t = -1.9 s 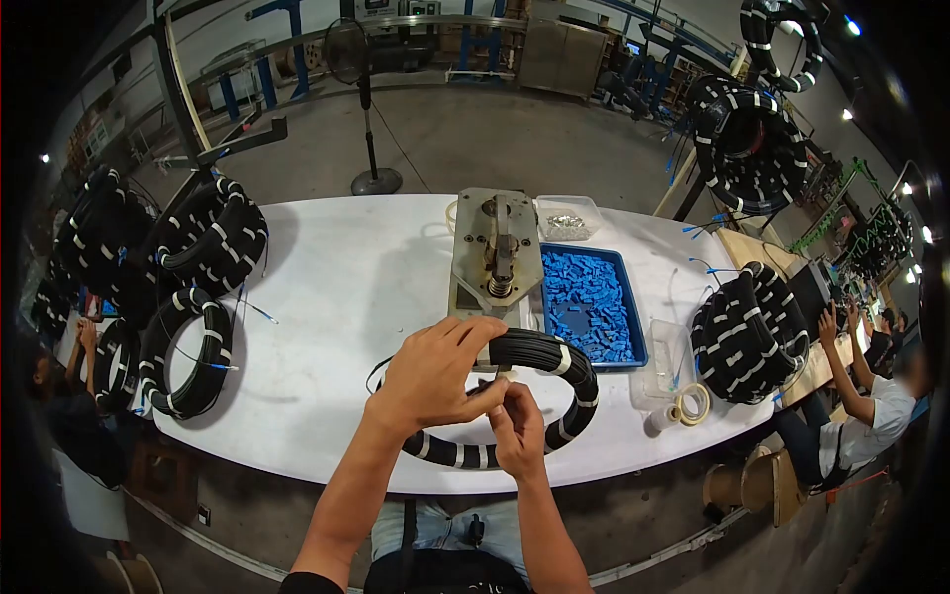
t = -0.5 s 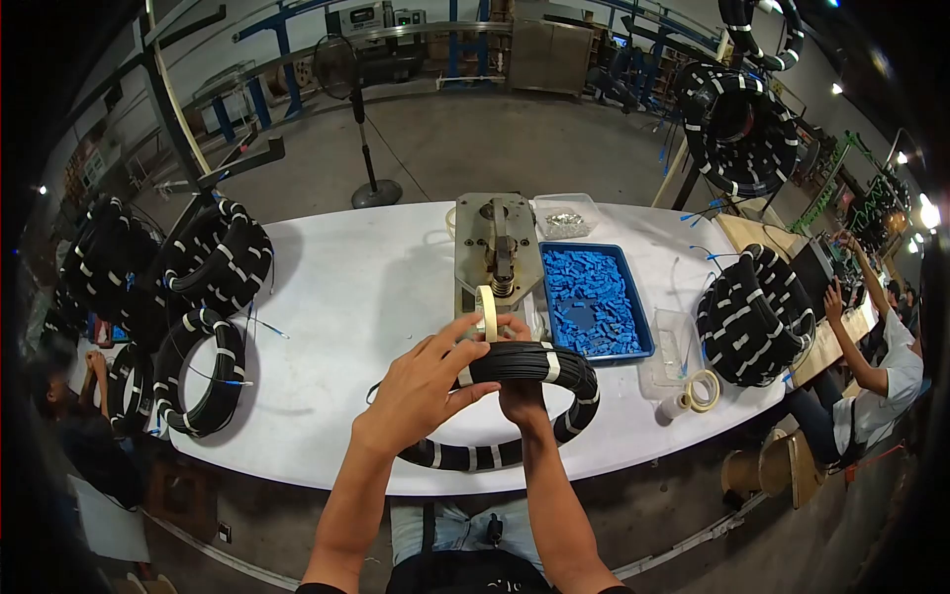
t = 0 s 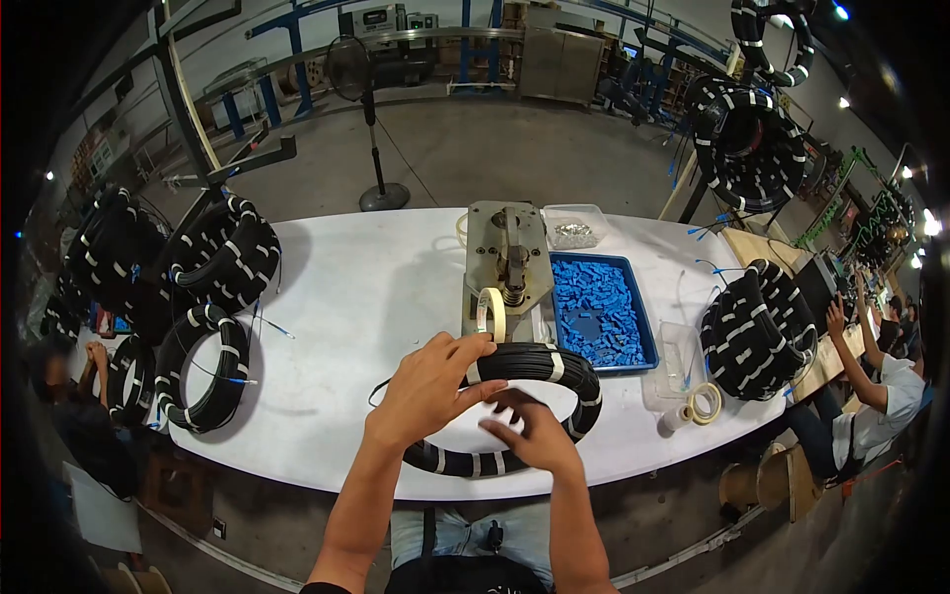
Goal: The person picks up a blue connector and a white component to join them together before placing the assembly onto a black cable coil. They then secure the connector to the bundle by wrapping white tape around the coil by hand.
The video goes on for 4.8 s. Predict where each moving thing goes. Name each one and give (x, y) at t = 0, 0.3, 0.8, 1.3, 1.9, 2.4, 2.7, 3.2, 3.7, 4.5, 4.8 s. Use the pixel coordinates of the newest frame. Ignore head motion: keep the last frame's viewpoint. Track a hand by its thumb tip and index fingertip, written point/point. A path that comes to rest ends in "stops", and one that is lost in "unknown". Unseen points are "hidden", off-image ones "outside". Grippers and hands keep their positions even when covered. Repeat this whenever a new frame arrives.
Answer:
roll of white masking tape: (491, 315) (487, 318) (490, 307) (511, 293) (509, 346) (505, 414) (510, 420) (524, 445) (494, 426) (493, 421) (503, 416)
left hand: (501, 387)/(485, 348) (499, 393)/(483, 352) (509, 394)/(495, 358) (504, 378)/(479, 347) (504, 366)/(468, 343) (490, 361)/(473, 330) (488, 366)/(477, 332) (486, 366)/(478, 328) (475, 374)/(467, 332) (488, 367)/(462, 331) (492, 365)/(468, 332)
right hand: (483, 424)/(488, 405) (547, 331)/(542, 326) (480, 325)/(476, 294) (500, 292)/(501, 255) (498, 385)/(493, 325) (491, 457)/(483, 415) (502, 454)/(487, 423) (516, 491)/(496, 455) (475, 461)/(473, 431) (476, 450)/(484, 426) (495, 446)/(500, 417)

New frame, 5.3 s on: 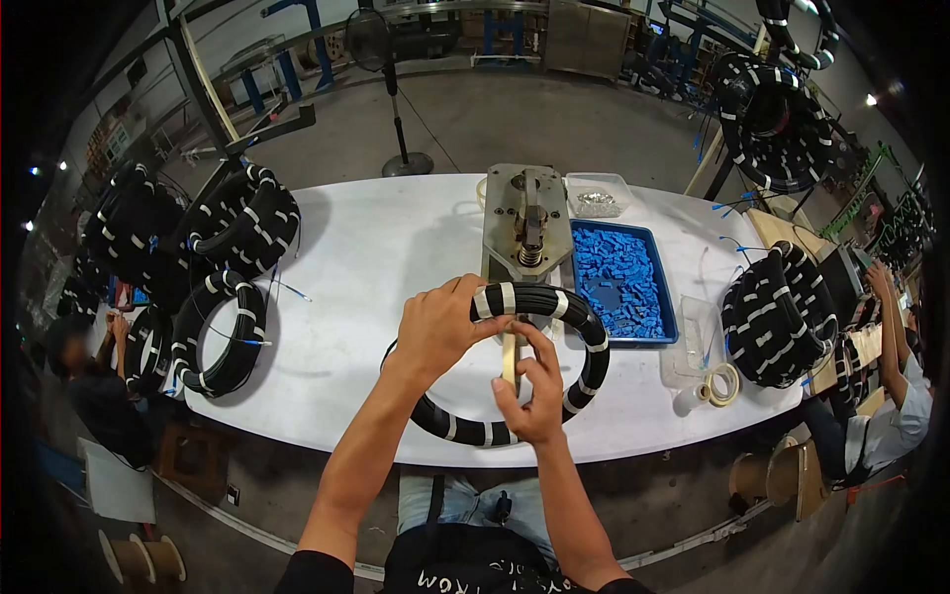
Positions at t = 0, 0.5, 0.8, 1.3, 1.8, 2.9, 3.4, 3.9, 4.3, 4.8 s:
black cable coil with white tape bands: (503, 365) (509, 366) (510, 371) (517, 372) (517, 373) (518, 379) (510, 381) (502, 377) (508, 374) (512, 369)
roll of white masking tape: (511, 364) (510, 341) (512, 349) (499, 357) (510, 346) (504, 374) stops
left hand: (506, 320)/(480, 291) (500, 330)/(489, 290) (503, 335)/(500, 289) (514, 337)/(501, 293) (519, 341)/(501, 296) (512, 334)/(505, 303) (495, 343)/(499, 312) (451, 371)/(438, 335) (455, 362)/(432, 324) (442, 366)/(435, 335)
right hand: (497, 381)/(508, 376) (515, 336)/(514, 323) (517, 336)/(519, 320) (516, 342)/(511, 323) (523, 335)/(519, 323) (490, 376)/(497, 358) (540, 369)/(561, 343) (563, 338)/(566, 313) (588, 357)/(595, 332) (590, 365)/(605, 344)

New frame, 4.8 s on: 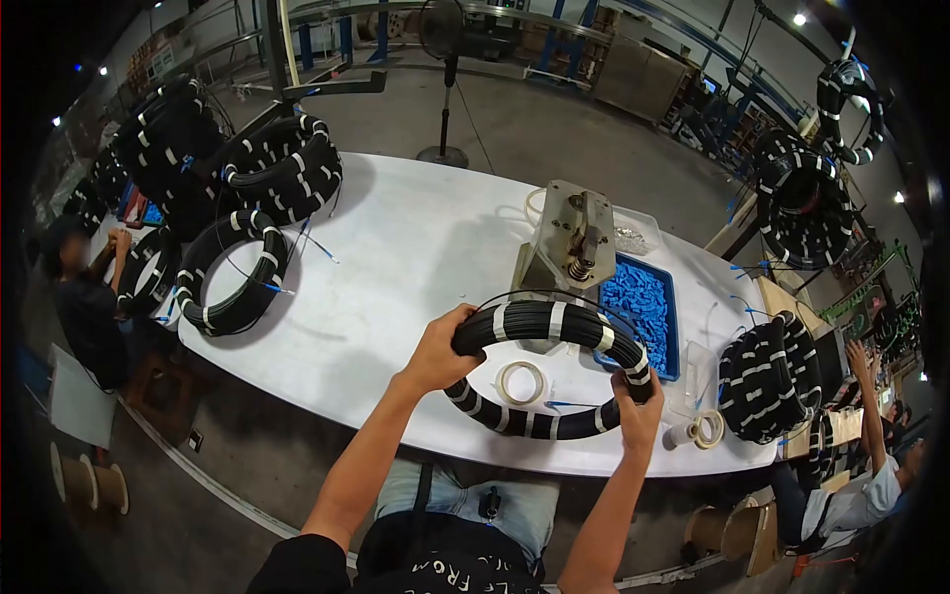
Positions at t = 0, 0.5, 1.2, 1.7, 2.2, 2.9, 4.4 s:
black cable coil with white tape bands: (545, 370) (538, 372) (528, 380) (536, 376) (546, 379) (551, 374) (541, 373)
roll of white masking tape: (521, 383) (521, 383) (521, 383) (521, 383) (535, 382) (568, 378) (545, 370)
left hand: (482, 353)/(482, 322) (476, 345)/(473, 288) (481, 344)/(480, 319) (552, 358)/(546, 323) (542, 351)/(550, 324) (549, 353)/(558, 311) (561, 377)/(547, 303)
right hand: (613, 380)/(627, 365) (593, 377)/(614, 333) (587, 419)/(626, 362) (601, 402)/(644, 380) (494, 381)/(506, 362) (562, 392)/(583, 403) (556, 348)/(552, 352)

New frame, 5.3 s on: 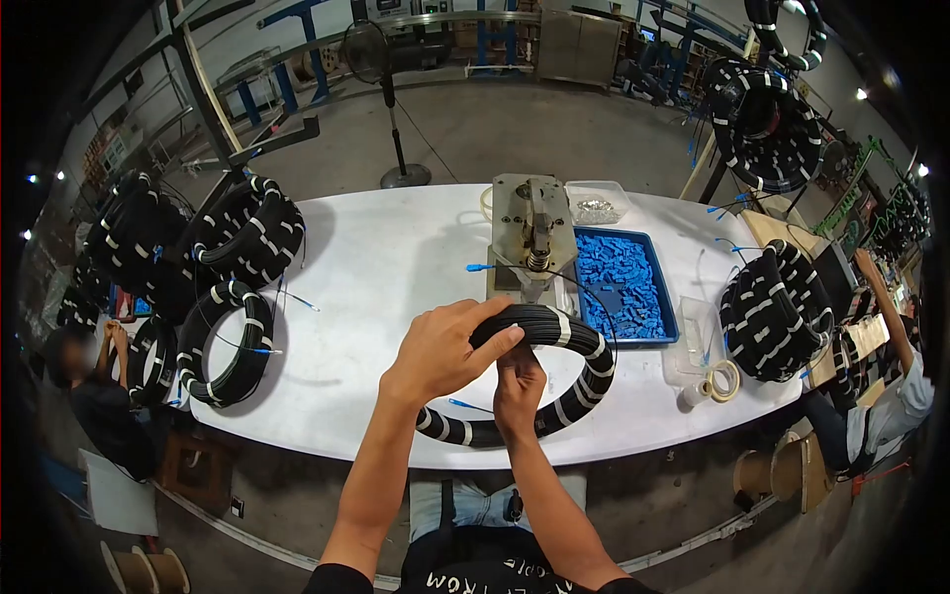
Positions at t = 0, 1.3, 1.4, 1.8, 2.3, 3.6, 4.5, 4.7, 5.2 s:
roll of white masking tape: (512, 361) (490, 315) (499, 308) (512, 272) (522, 275) (531, 386) (528, 393) (521, 393) (515, 383)
left hand: (515, 335)/(503, 306) (533, 364)/(525, 330) (531, 364)/(525, 315) (536, 346)/(487, 301) (523, 324)/(484, 294) (504, 329)/(494, 295) (515, 338)/(500, 291) (496, 344)/(504, 288) (518, 333)/(500, 289)
right hand: (503, 346)/(499, 330) (501, 303)/(504, 313) (504, 298)/(510, 313) (511, 248)/(504, 254) (526, 256)/(511, 245) (547, 389)/(531, 372) (533, 398)/(526, 386) (526, 404)/(518, 382) (514, 401)/(515, 383)

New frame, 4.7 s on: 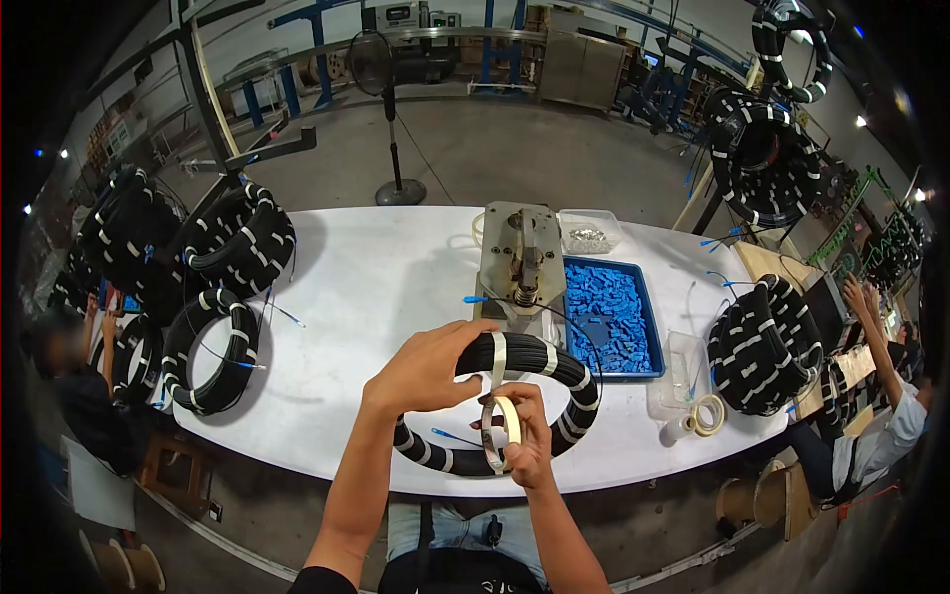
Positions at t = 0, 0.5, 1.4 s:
roll of white masking tape: (500, 434) (494, 422) (494, 400)
left hand: (477, 381)/(489, 325) (500, 371)/(485, 325) (496, 382)/(501, 333)
right hand: (504, 445)/(498, 419) (492, 440)/(495, 420) (498, 388)/(492, 369)

